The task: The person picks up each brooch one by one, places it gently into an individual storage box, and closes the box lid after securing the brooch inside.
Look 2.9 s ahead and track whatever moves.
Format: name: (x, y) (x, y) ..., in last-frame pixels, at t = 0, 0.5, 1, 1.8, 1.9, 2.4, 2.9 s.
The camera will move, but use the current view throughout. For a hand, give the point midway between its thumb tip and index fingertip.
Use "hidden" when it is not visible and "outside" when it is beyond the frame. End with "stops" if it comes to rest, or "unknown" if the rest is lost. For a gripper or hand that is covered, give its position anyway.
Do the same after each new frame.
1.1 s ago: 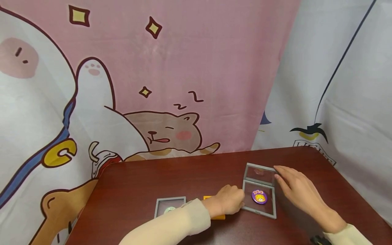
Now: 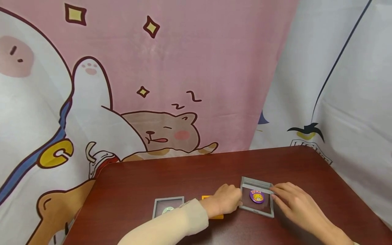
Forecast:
right hand: (274, 193) (275, 199) (273, 207) (274, 216) stops

